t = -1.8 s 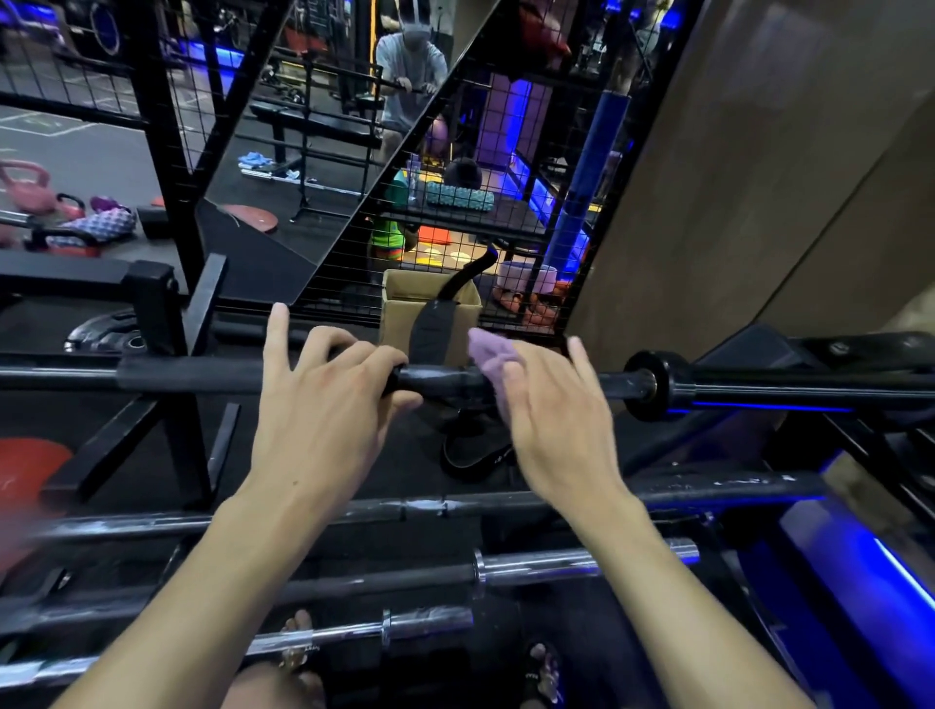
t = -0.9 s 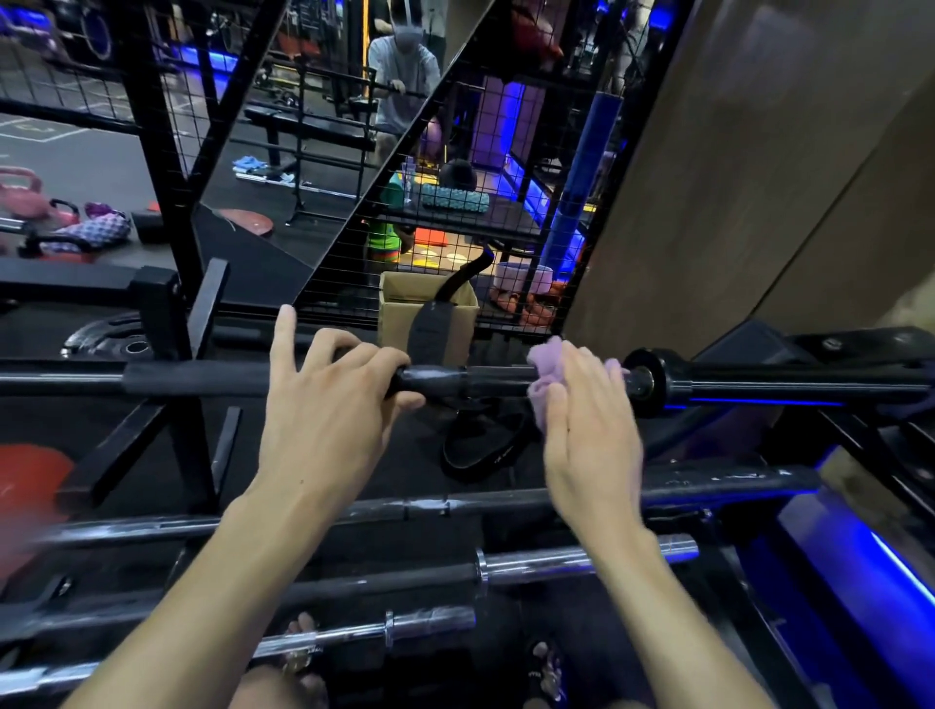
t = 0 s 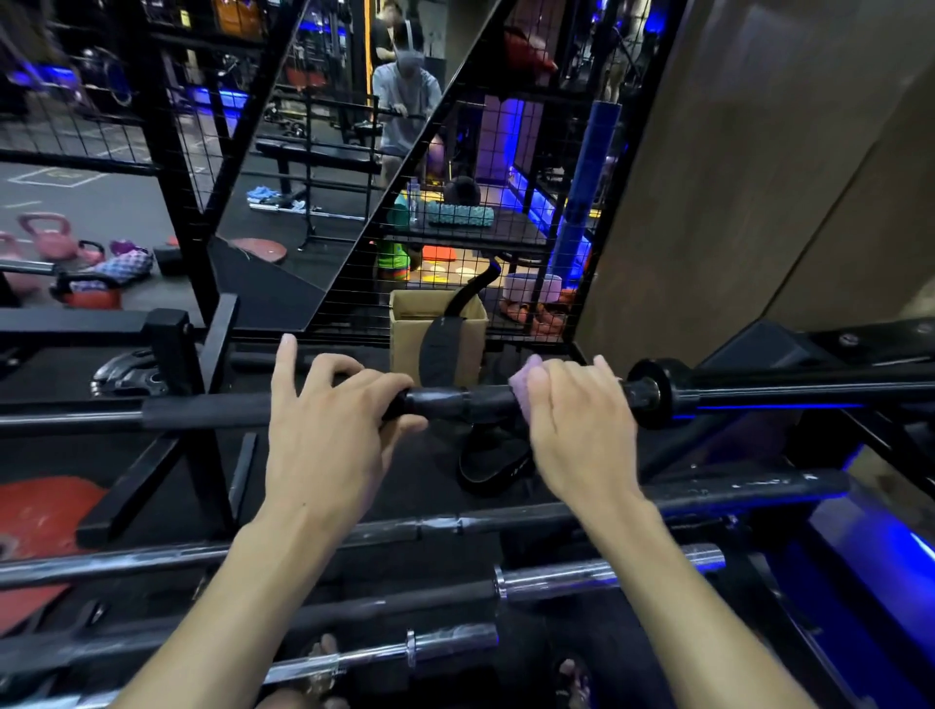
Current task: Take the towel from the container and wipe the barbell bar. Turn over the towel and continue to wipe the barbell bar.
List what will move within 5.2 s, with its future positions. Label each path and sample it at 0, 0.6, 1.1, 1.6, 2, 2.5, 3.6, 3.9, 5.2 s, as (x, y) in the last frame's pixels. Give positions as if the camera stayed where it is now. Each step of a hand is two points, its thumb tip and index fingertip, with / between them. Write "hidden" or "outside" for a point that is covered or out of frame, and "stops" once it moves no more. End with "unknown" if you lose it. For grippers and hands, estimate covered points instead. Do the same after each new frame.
small purple and gray towel: (532, 384) (559, 392) (595, 394) (649, 462) (761, 668) outside (713, 657) (697, 594) (636, 605)
left hand: (418, 424)/(402, 397) (474, 421)/(464, 366) (565, 424)/(586, 395) (605, 434)/(625, 425) (702, 624)/(659, 512) (733, 601)/(798, 617) (648, 635)/(632, 546) (649, 539)/(599, 544) (688, 600)/(675, 544)
right hand: (545, 366)/(537, 405) (566, 399)/(561, 368) (617, 440)/(613, 381) (672, 454)/(644, 433) (737, 450)/(706, 431) (878, 584)/(703, 523) (844, 544)/(848, 505) (835, 498)/(814, 486) (709, 506)/(675, 491)

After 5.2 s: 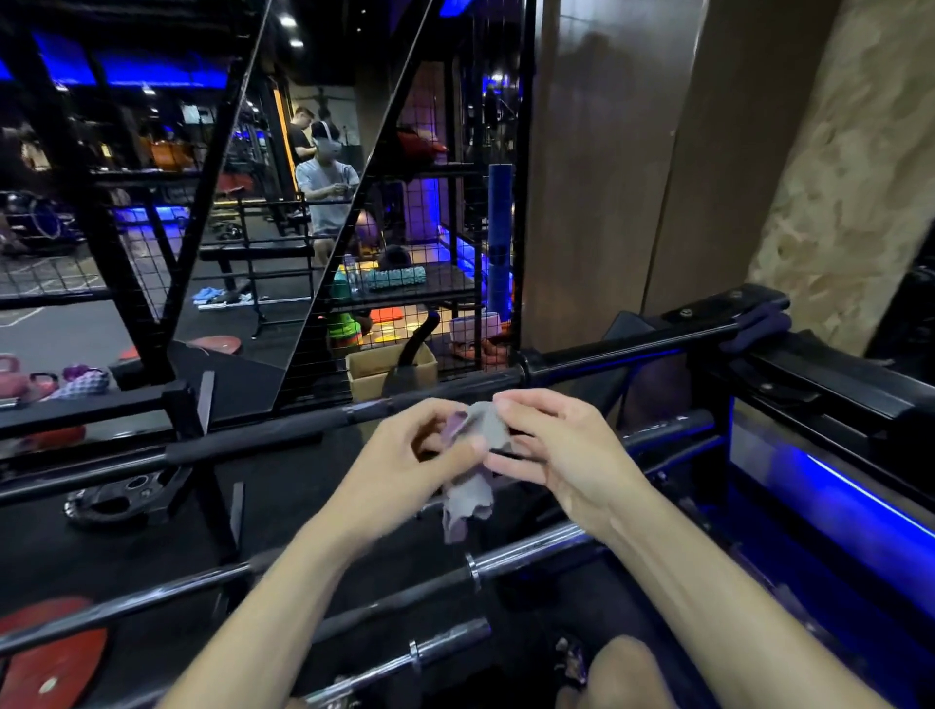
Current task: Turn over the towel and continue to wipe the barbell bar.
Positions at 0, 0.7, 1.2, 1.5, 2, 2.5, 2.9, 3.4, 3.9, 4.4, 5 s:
small purple and gray towel: (472, 460) (504, 336) (508, 374) (515, 370) (508, 378) (514, 375) (469, 358) (509, 360) (440, 381) (354, 409) (378, 392)
left hand: (486, 444)/(482, 424) (493, 341)/(500, 335) (516, 381)/(500, 369) (518, 370)/(500, 375) (512, 363)/(495, 384) (513, 365)/(496, 376) (473, 324)/(456, 359) (503, 347)/(491, 366) (434, 364)/(427, 386) (338, 395)/(336, 413) (370, 371)/(358, 398)
right hand: (499, 404)/(489, 404) (537, 332)/(528, 330) (531, 336)/(519, 355) (535, 335)/(520, 354) (531, 335)/(518, 353) (536, 336)/(523, 355) (535, 336)/(520, 354) (533, 338)/(522, 359) (529, 340)/(515, 353) (428, 365)/(437, 380) (423, 370)/(433, 389)

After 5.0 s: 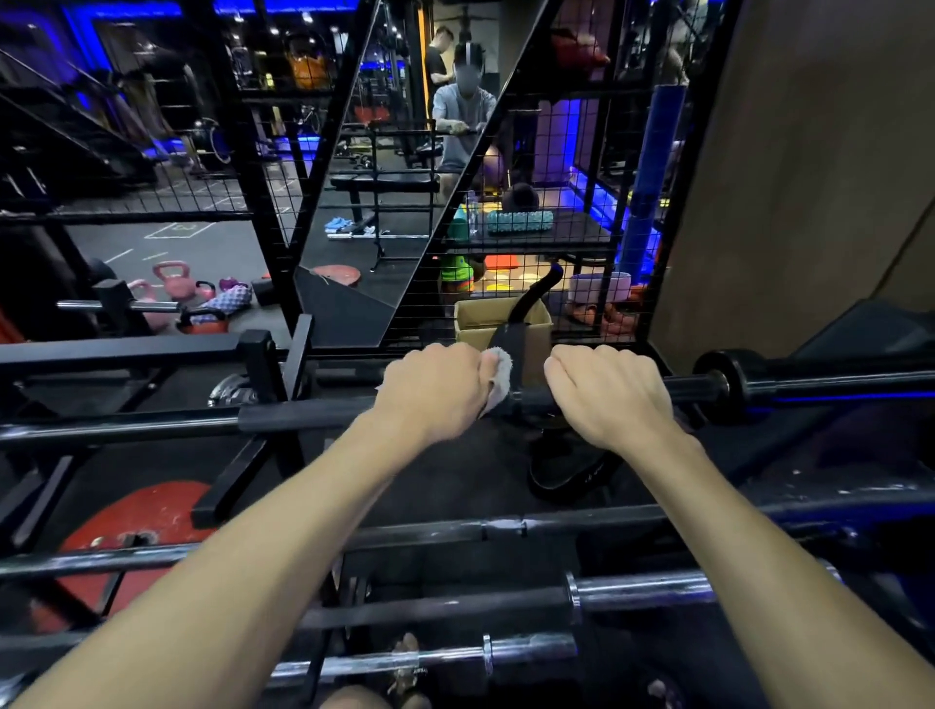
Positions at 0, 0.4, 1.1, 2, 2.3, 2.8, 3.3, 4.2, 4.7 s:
small purple and gray towel: (495, 377) (509, 375) (480, 375) (491, 390) (479, 389) (478, 401) (485, 414) (422, 418) (476, 396)
left hand: (490, 346)/(467, 380) (501, 346)/(479, 373) (486, 347)/(464, 388) (489, 367)/(468, 402) (474, 371)/(463, 407) (517, 444)/(531, 391) (493, 432)/(509, 381) (370, 435)/(404, 379) (476, 392)/(466, 401)

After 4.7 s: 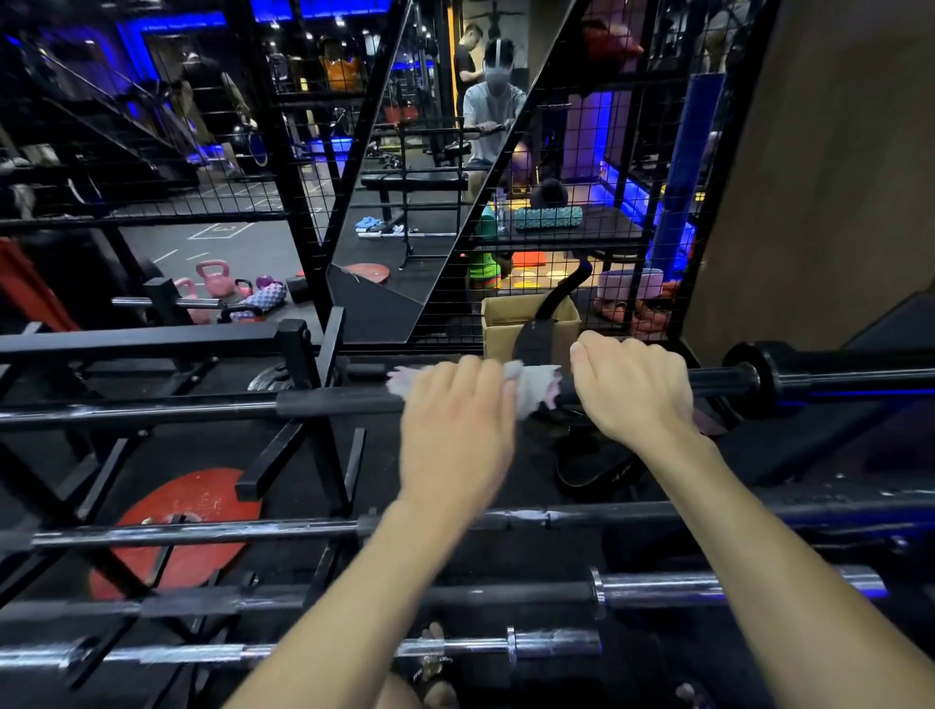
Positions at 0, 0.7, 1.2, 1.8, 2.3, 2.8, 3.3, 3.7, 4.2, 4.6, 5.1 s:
small purple and gray towel: (504, 386) (486, 385) (532, 384) (478, 386) (567, 373) (471, 381) (446, 383) (440, 386) (462, 386) (497, 375) (526, 383)
left hand: (504, 381)/(494, 391) (479, 380)/(480, 383) (541, 404)/(565, 402) (497, 395)/(502, 406) (562, 370)/(550, 387) (455, 385)/(468, 383) (444, 400)/(446, 385) (430, 384)/(438, 387) (449, 392)/(457, 385) (493, 410)/(504, 403) (517, 398)/(528, 394)
right hand: (589, 337)/(595, 363) (583, 334)/(593, 363) (587, 345)/(593, 360) (589, 338)/(593, 364) (589, 343)/(588, 359) (589, 334)/(593, 361) (589, 337)/(594, 359) (589, 339)/(596, 367) (591, 342)/(597, 374) (567, 343)/(574, 373) (578, 348)/(575, 374)

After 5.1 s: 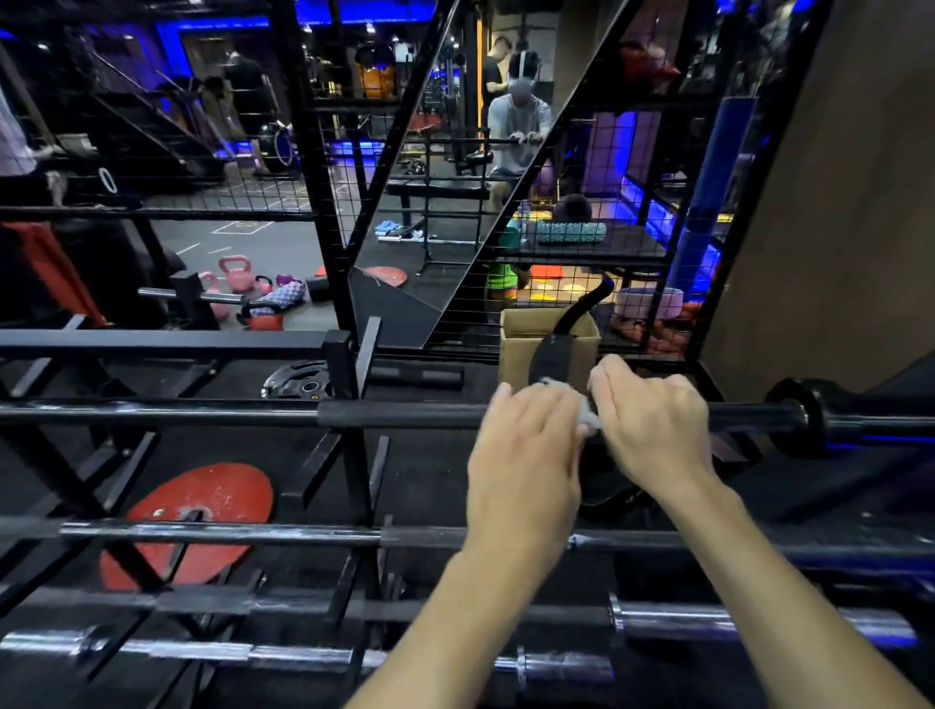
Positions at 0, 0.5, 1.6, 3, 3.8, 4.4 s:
small purple and gray towel: (576, 408) (438, 396) (437, 421) (503, 478) (62, 525) (313, 394)
left hand: (567, 423)/(577, 419) (425, 392)/(435, 412) (449, 384)/(430, 412) (505, 442)/(511, 453) (80, 515)/(93, 484) (294, 392)/(307, 401)
right hand: (625, 374)/(620, 400) (610, 369)/(606, 386) (622, 369)/(620, 398) (575, 389)/(589, 407) (381, 420)/(381, 379) (378, 379)/(398, 410)

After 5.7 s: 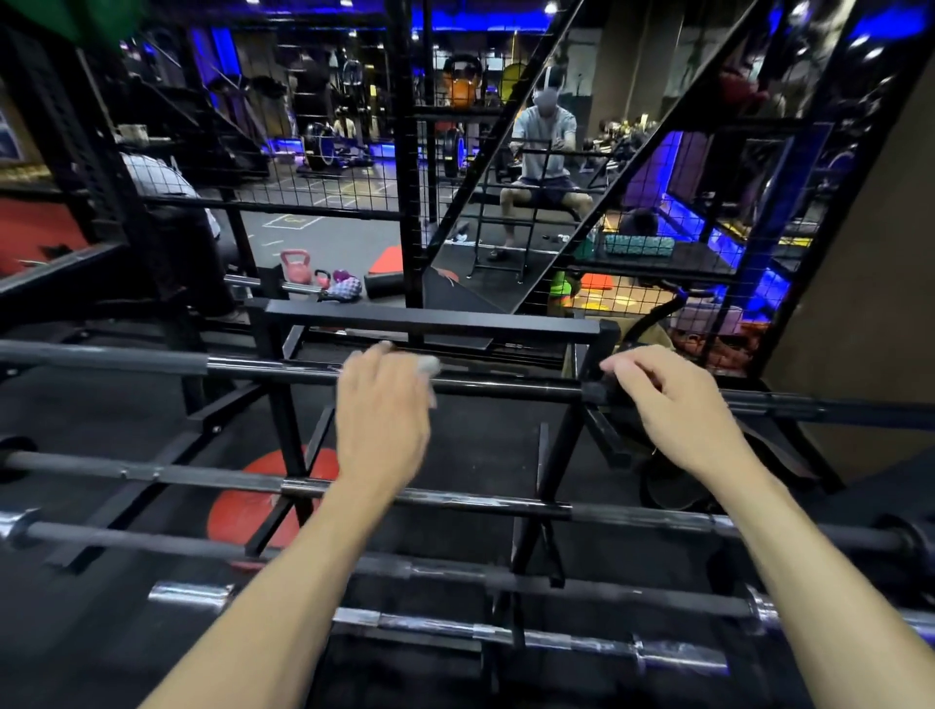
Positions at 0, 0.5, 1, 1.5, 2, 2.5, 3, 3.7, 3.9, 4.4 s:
small purple and gray towel: (424, 370) (382, 359) (325, 361) (314, 359) (321, 365) (356, 387) (301, 378) (309, 385) (299, 384) (427, 413)
left hand: (414, 376)/(428, 371) (372, 361)/(381, 381) (302, 365)/(313, 360) (302, 373)/(308, 364) (315, 399)/(334, 373) (332, 410)/(355, 363) (302, 357)/(310, 345) (314, 396)/(306, 363) (282, 384)/(290, 361) (403, 386)/(418, 368)
right hand: (623, 358)/(600, 367) (483, 414)/(491, 355) (488, 437)/(495, 362) (487, 442)/(496, 365) (483, 443)/(498, 364) (485, 444)/(499, 363) (484, 445)/(500, 363) (486, 438)/(498, 357) (478, 438)/(495, 357) (504, 420)/(508, 348)

